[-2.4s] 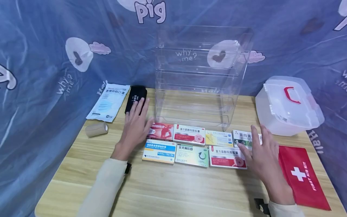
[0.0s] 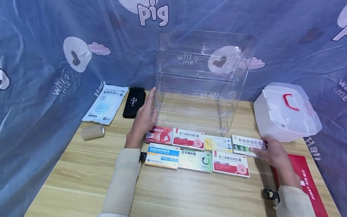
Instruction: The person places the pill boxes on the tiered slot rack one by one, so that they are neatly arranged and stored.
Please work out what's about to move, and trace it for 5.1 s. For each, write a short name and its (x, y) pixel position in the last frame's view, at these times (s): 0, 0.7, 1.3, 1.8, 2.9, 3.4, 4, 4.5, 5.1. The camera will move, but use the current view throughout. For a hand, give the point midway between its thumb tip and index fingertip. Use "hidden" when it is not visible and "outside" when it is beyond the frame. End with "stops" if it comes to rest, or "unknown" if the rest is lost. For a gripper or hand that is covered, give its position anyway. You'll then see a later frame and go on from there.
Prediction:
white medicine box with green picture strip: (248, 146) (249, 147) (250, 147) (253, 146) (259, 126) (259, 89) (233, 47) (213, 31) (198, 39)
right hand: (263, 145) (264, 146) (266, 145) (270, 144) (283, 123) (288, 87) (261, 43) (237, 26) (219, 33)

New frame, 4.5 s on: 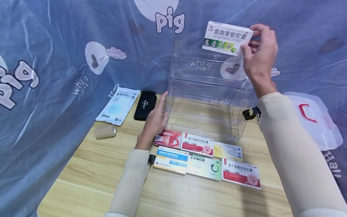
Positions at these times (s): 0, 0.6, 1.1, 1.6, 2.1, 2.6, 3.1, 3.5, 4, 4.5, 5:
white medicine box with green picture strip: (227, 39) (212, 47) (195, 45) stops
right hand: (252, 34) (234, 41) (216, 40) (217, 37) (217, 36) (219, 37) (232, 42) (240, 60) (253, 94) (258, 125) (241, 149)

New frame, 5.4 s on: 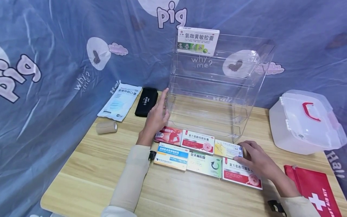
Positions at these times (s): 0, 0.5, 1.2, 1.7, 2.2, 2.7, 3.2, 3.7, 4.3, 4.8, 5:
yellow and white medicine box: (228, 149) (228, 150) (230, 150) (232, 150) (233, 148) (236, 144) (245, 130) (265, 94) (271, 51) (263, 34) (262, 34)
right hand: (241, 152) (242, 155) (244, 155) (246, 150) (249, 148) (254, 144) (265, 132) (286, 98) (294, 54) (288, 32) (287, 29)

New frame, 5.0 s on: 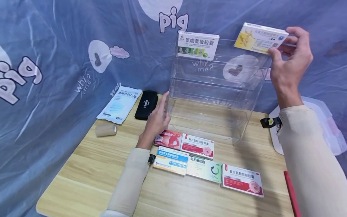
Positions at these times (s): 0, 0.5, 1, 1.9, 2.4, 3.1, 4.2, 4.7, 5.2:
yellow and white medicine box: (261, 40) (260, 35) (246, 48) (236, 51) stops
right hand: (286, 36) (283, 30) (271, 36) (261, 42) (262, 42) (269, 53) (228, 145) (219, 171) (219, 174)

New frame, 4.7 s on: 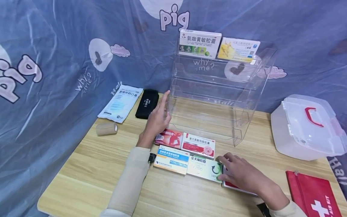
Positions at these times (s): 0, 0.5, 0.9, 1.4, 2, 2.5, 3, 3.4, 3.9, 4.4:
pale green medicine box with circular arrow: (205, 168) (205, 170) (205, 170) (206, 171) (206, 168) (210, 160) (215, 147) (219, 130) (231, 96) (243, 66)
right hand: (220, 171) (220, 174) (220, 175) (221, 173) (224, 166) (230, 158) (238, 145) (244, 128) (257, 93) (271, 62)

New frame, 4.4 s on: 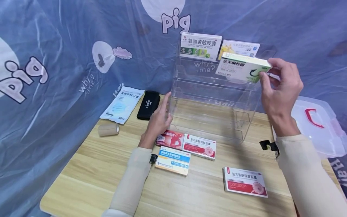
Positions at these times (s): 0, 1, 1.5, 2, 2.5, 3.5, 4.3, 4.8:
pale green medicine box with circular arrow: (243, 68) (228, 69) (215, 72) (201, 70) (195, 69) stops
right hand: (271, 64) (250, 61) (241, 65) (224, 67) (217, 69) (229, 74) (232, 110) (223, 137)

